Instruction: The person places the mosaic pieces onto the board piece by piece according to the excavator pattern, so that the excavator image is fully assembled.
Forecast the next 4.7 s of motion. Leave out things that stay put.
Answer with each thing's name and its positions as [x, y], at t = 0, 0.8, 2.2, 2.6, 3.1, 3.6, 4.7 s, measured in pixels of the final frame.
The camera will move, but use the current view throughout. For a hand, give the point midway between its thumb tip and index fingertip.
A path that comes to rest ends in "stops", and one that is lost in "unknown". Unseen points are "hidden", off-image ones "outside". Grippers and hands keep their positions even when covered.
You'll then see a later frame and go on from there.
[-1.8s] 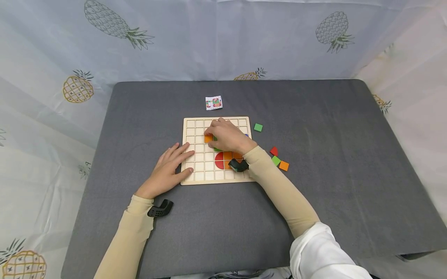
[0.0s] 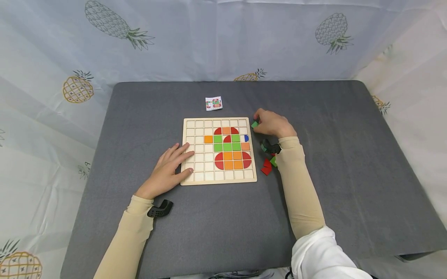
mint green square tile: [255, 125] [216, 128] [198, 140] stops
right hand: [255, 123] [219, 133] [198, 142] [201, 146] [213, 130] [243, 131] [277, 150]

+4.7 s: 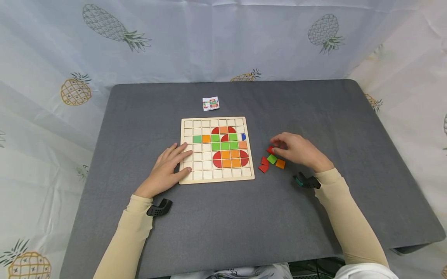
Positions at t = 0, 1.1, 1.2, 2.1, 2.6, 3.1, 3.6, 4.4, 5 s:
red quarter-circle tile: [270, 150] [267, 145] [265, 143] [220, 126] [196, 126] [187, 136] [186, 138] stops
right hand: [273, 147] [265, 147] [263, 144] [216, 129] [192, 130] [183, 139] [184, 143] [185, 144] [214, 136]

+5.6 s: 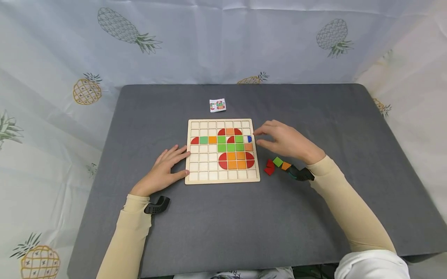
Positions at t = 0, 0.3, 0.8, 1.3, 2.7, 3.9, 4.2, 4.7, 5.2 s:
lime green square tile: [277, 162] [277, 162] [277, 162] [276, 158] [241, 123] [196, 138] [194, 145] stops
right hand: [257, 141] [269, 147] [279, 159] [276, 159] [240, 127] [193, 139] [191, 146] stops

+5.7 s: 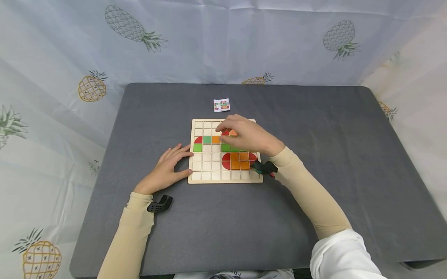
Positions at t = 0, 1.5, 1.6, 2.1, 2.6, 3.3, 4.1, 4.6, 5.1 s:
orange square tile: hidden [290, 168] [290, 167] [287, 162] [280, 141] [227, 128] [197, 155] stops
right hand: [217, 137] [290, 165] [291, 167] [288, 163] [279, 143] [229, 128] [197, 152] [196, 156] [195, 150]

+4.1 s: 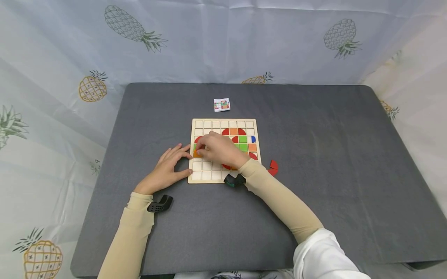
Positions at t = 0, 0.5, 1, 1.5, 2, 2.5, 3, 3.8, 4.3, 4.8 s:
right hand: [197, 152] [196, 155] [194, 150] [209, 141] [232, 141] [247, 138] [264, 140] [276, 163] [273, 165] [271, 161]

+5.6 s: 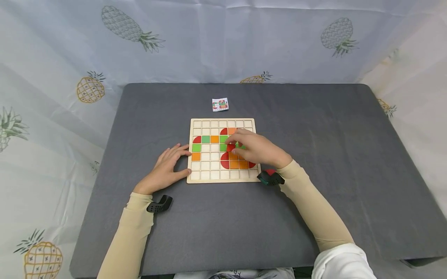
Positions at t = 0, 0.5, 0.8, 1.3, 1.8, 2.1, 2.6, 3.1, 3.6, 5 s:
red quarter-circle tile: [230, 148] [211, 157] [207, 159] [204, 164] stops
right hand: [229, 149] [210, 159] [204, 162] [202, 165] [201, 167] [201, 165] [204, 159] [233, 150] [265, 155] [268, 172]

